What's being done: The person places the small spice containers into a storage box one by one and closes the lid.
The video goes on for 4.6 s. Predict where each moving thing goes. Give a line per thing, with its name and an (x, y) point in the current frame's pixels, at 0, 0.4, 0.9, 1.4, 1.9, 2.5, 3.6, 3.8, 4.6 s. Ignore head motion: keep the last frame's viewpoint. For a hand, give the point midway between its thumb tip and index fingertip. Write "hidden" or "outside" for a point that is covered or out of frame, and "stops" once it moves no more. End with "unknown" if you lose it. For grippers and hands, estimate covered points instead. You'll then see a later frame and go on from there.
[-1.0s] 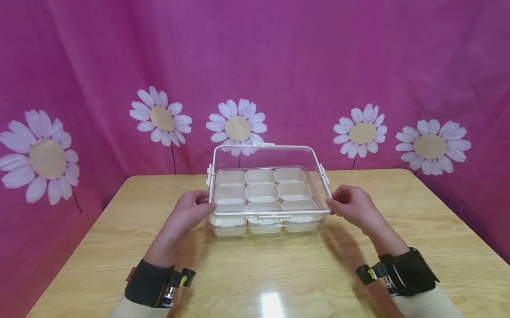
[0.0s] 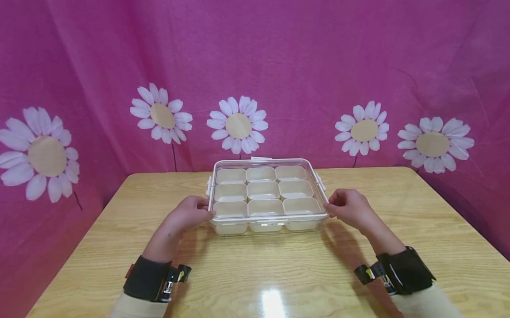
left hand: (219, 209) (219, 209) (220, 210) (219, 211) (219, 211) (218, 208) (261, 224) stops
right hand: (326, 205) (326, 206) (325, 206) (325, 206) (323, 206) (325, 209) (284, 223) (284, 221) (286, 224)

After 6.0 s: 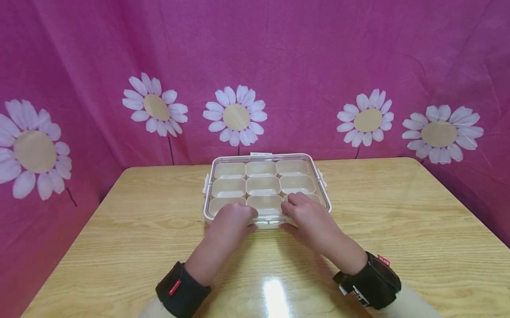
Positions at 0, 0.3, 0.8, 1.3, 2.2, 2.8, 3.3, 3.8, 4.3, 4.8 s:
clear lid with white rim and latches: (265, 185) (265, 186) (270, 193) (263, 201) stops
clear storage box with nine cream containers: (265, 193) (265, 194) (270, 201) (263, 209) stops
left hand: (258, 222) (258, 222) (261, 228) (259, 240) stops
right hand: (286, 219) (286, 220) (289, 233) (288, 240) (289, 227) (322, 189) (325, 191) (326, 193) (318, 196) (318, 195)

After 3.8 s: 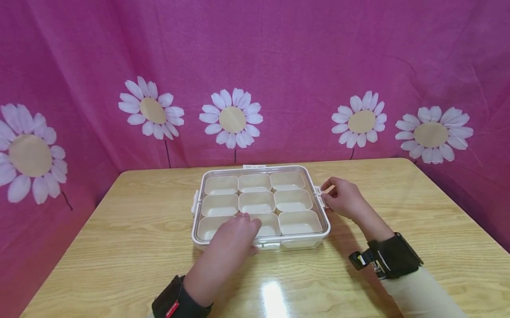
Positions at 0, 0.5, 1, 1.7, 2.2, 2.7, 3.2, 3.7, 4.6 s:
left hand: (257, 240) (257, 240) (257, 240) (258, 240) (259, 240) (203, 194) (203, 200) stops

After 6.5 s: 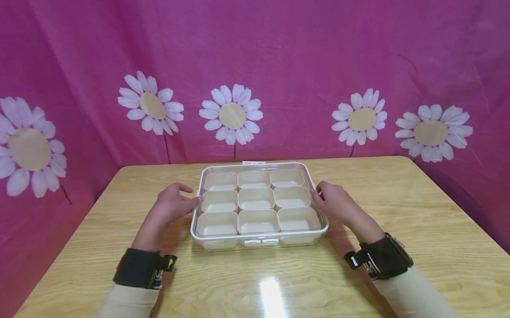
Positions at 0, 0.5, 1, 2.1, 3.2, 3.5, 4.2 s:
left hand: (203, 194) (202, 194) (202, 195) (264, 230) stops
right hand: (314, 193) (314, 192) (314, 193) (294, 167) (255, 168) (259, 149) (253, 170)

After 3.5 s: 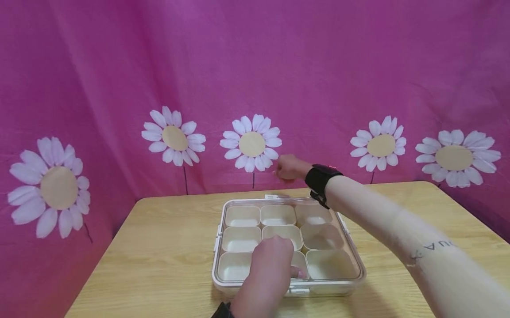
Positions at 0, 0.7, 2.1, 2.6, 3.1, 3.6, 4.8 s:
right hand: (279, 175) (274, 196) (279, 196) (269, 195) (268, 196) (268, 196) (272, 197)

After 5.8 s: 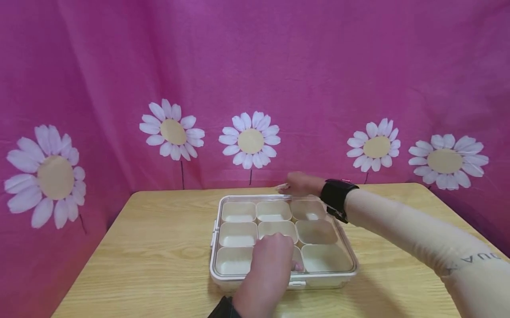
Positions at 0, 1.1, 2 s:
clear lid with white rim and latches: (280, 232) (280, 232) (271, 213)
clear storage box with nine cream containers: (280, 241) (280, 241) (271, 222)
left hand: (295, 259) (294, 258) (287, 229)
right hand: (286, 193) (266, 196) (296, 212)

